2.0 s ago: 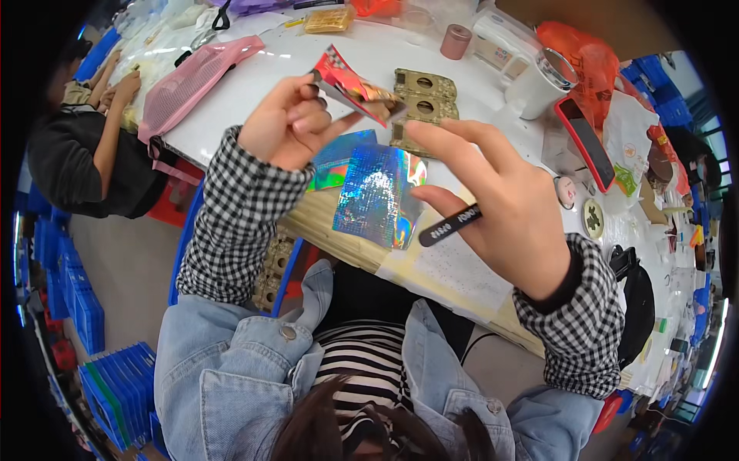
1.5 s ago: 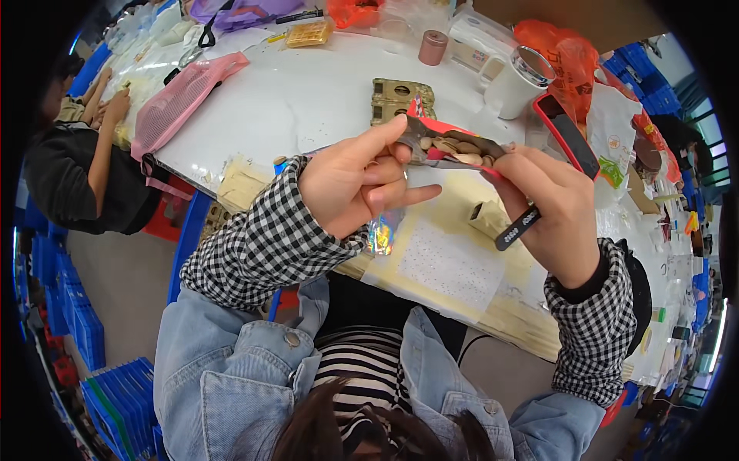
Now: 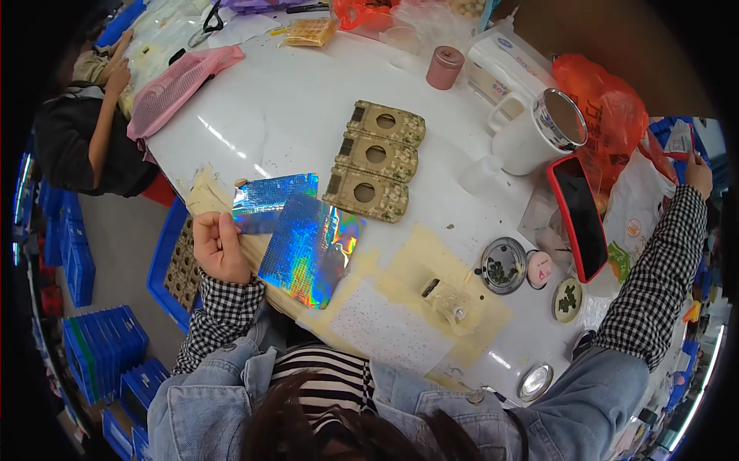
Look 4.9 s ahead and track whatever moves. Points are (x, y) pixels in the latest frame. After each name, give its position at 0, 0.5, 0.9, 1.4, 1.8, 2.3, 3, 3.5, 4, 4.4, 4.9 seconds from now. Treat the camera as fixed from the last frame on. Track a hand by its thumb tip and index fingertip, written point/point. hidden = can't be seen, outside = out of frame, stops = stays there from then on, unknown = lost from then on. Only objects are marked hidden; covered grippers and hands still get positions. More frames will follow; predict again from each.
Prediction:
red snack packet: (677, 139) (685, 129) (675, 121) (672, 119) (675, 121) (668, 116) (666, 113) (665, 114) (665, 114) (666, 118) (673, 114)
black tweezers: hidden hidden hidden hidden hidden hidden hidden hidden (699, 142) (699, 151) (697, 157)
pistachio nut: (240, 182) (240, 182) (240, 182) (242, 179) (251, 196) (241, 211) (240, 211) (241, 210) (287, 207) (286, 210) (286, 213)
left hand: (222, 215)/(228, 219) (231, 210)/(229, 214) (236, 207)/(233, 203) (241, 182)/(238, 171) (237, 196)/(263, 195) (222, 210)/(255, 207) (221, 212)/(254, 210) (223, 211)/(256, 207) (293, 213)/(285, 203) (308, 221)/(294, 206) (294, 215)/(281, 205)
right hand: (691, 148)/(696, 151) (700, 135)/(705, 149) (693, 132)/(700, 140) (692, 129)/(698, 137) (692, 129)/(697, 136) (688, 125)/(694, 131) (691, 126)/(696, 133) (689, 127)/(694, 132) (688, 132)/(693, 137) (690, 140)/(696, 147) (690, 145)/(694, 150)

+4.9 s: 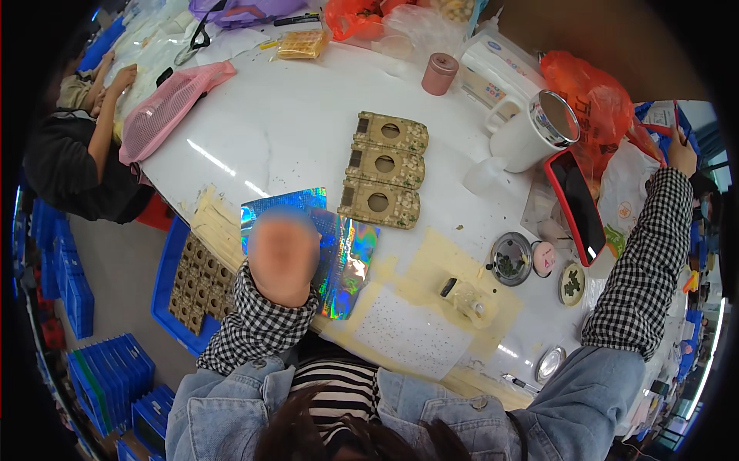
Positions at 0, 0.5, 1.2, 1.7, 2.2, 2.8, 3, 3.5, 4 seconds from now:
red snack packet: (661, 118) (651, 106) (641, 103) (639, 104) (637, 103) (648, 96) (693, 119) hidden hidden
black tweezers: (681, 135) (677, 126) (669, 121) (660, 117) (664, 115) (669, 112) (666, 143) (441, 436) (414, 399)
pistachio nut: (304, 232) (304, 236) (308, 239) (311, 241) (315, 241) (323, 236) (325, 234) (368, 350) (356, 360)
pistachio nut: (282, 257) (285, 258) (286, 258) (287, 257) (288, 258) (291, 253) (292, 251) (324, 331) hidden
left hand: (311, 233)/(297, 224) (316, 239)/(299, 228) (326, 241)/(304, 231) (326, 242)/(302, 233) (332, 243)/(306, 236) (328, 242)/(304, 237) (339, 238)/(317, 229) (368, 367)/(362, 343) (357, 365)/(355, 351)
right hand: (673, 124)/(677, 129) (668, 117)/(672, 122) (659, 113)/(665, 117) (653, 110)/(658, 112) (640, 118)/(645, 120) (660, 103)/(674, 107) unknown

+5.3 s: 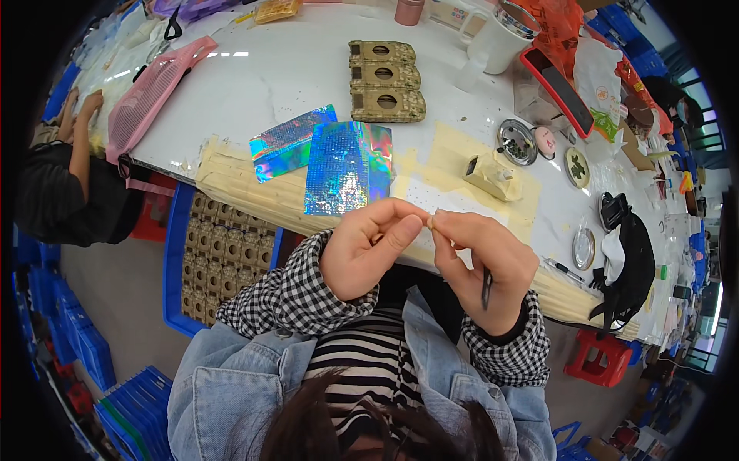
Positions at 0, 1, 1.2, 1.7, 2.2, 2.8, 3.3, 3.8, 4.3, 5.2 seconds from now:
black tweezers: (486, 286) (432, 302) (432, 297) (443, 283) (429, 309) (499, 245) (498, 266) (480, 305) (581, 405) (549, 407)
pistachio nut: (431, 221) hidden hidden (411, 219) (411, 213) (424, 241) (433, 247) (426, 253) hidden hidden
pistachio nut: hidden hidden hidden hidden (396, 245) (399, 270) (398, 273) (397, 277) (356, 295) hidden
left hand: (417, 226)/(429, 226) (399, 222)/(423, 242) (403, 220)/(424, 239) (392, 211)/(424, 224) (397, 198)/(416, 229) (413, 218)/(405, 266) (419, 227)/(422, 277) (418, 235)/(418, 281) (380, 287)/(378, 313) (297, 182)/(305, 182)
right hand: (442, 237)/(447, 221) (410, 249)/(416, 217) (412, 244)/(418, 215) (419, 231)/(422, 207) (410, 250)/(414, 221) (434, 252)/(438, 233) (440, 258)/(439, 238) (439, 259)/(437, 235) (505, 460)/(472, 441) (513, 414)/(493, 385)

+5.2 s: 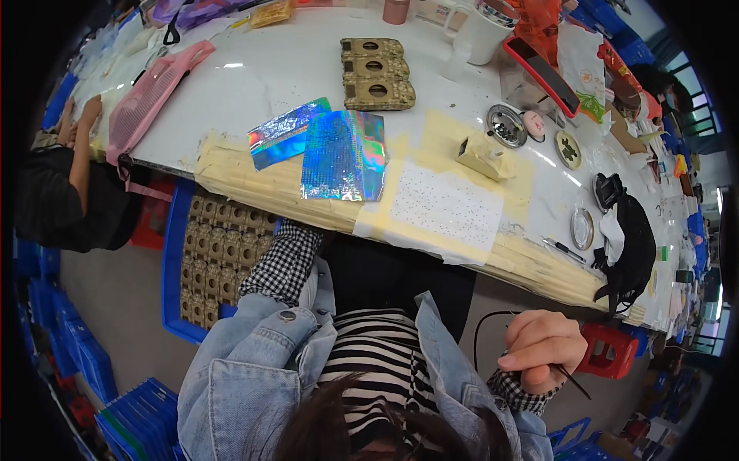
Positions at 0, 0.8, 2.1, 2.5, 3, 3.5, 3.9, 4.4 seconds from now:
black tweezers: (568, 376) (598, 280) (605, 292) (510, 248) (532, 232) (573, 259) (525, 263) (500, 264)
large holographic sticker sheet: (344, 156) (344, 156) (341, 163) (420, 212) (460, 202) (446, 193) (455, 204) (448, 203)
left hand: (296, 184)/(304, 184) (316, 240)/(310, 240) (332, 149)/(316, 125) (411, 202)/(403, 169) (440, 194)/(443, 158) (439, 188)/(442, 161) (449, 201)/(454, 172) (451, 200)/(443, 150)
right hand: (530, 387)/(505, 358) (629, 296)/(555, 283) (621, 307)/(553, 291) (450, 241)/(462, 187) (485, 202)/(483, 189) (633, 316)/(574, 214) (479, 251)/(506, 218) (467, 242)/(483, 212)

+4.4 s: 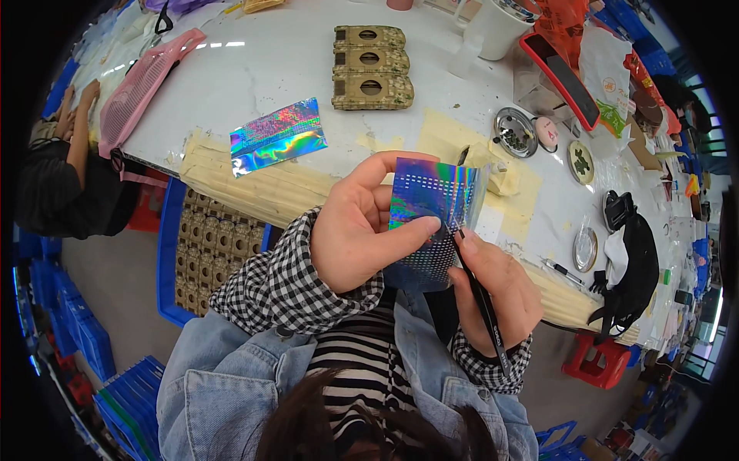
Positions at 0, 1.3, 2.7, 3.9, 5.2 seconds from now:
black tweezers: (480, 300) (473, 303) (469, 304) (545, 264) (471, 303)
large holographic sticker sheet: (432, 224) (421, 230) (424, 228) (466, 234) (440, 237)
left hand: (433, 225)/(431, 163) (427, 223)/(416, 163) (425, 217)/(414, 166) (423, 225)/(427, 182) (427, 228)/(412, 176)
right hand: (449, 267)/(467, 243) (446, 262)/(456, 242) (442, 266)/(458, 244) (502, 233)/(544, 237) (440, 268)/(460, 244)

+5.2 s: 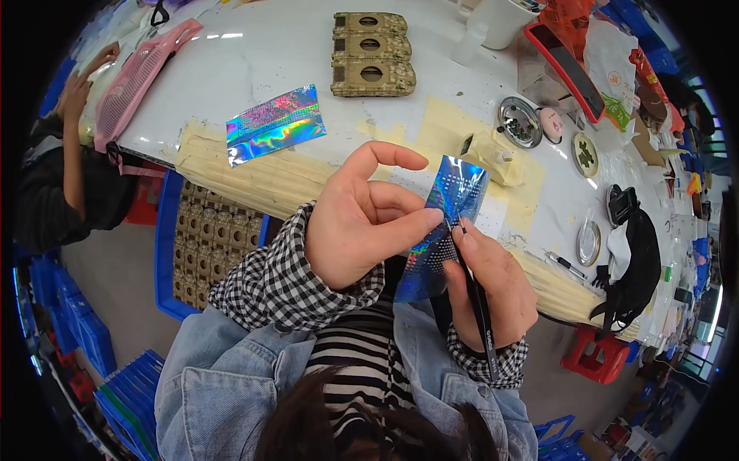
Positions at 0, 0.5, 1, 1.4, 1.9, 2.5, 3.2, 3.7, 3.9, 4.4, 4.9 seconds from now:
black tweezers: (476, 297) (478, 299) (457, 309) (458, 307) (462, 307) (488, 293) (450, 289) (493, 288) (506, 314) (479, 293) (483, 293)
large holographic sticker sheet: (442, 228) (437, 229) (440, 227) (440, 226) (437, 228) (368, 160) (357, 156) (383, 174) (434, 197) (441, 221) (436, 222)
left hand: (431, 219)/(415, 165) (430, 218)/(413, 164) (427, 209)/(412, 171) (427, 210)/(414, 170) (426, 208)/(414, 172) (316, 142)/(305, 115) (305, 139)/(297, 114) (338, 153)/(326, 123) (398, 185)/(388, 143) (428, 215)/(416, 164) (428, 216)/(416, 165)
right hand: (444, 260)/(465, 235) (444, 259)/(464, 234) (431, 259)/(447, 240) (431, 260)/(443, 239) (433, 260)/(445, 237) (464, 261)/(476, 243) (433, 254)/(442, 234) (456, 260)/(480, 236) (454, 298)/(490, 256) (429, 268)/(461, 224) (432, 269)/(467, 220)

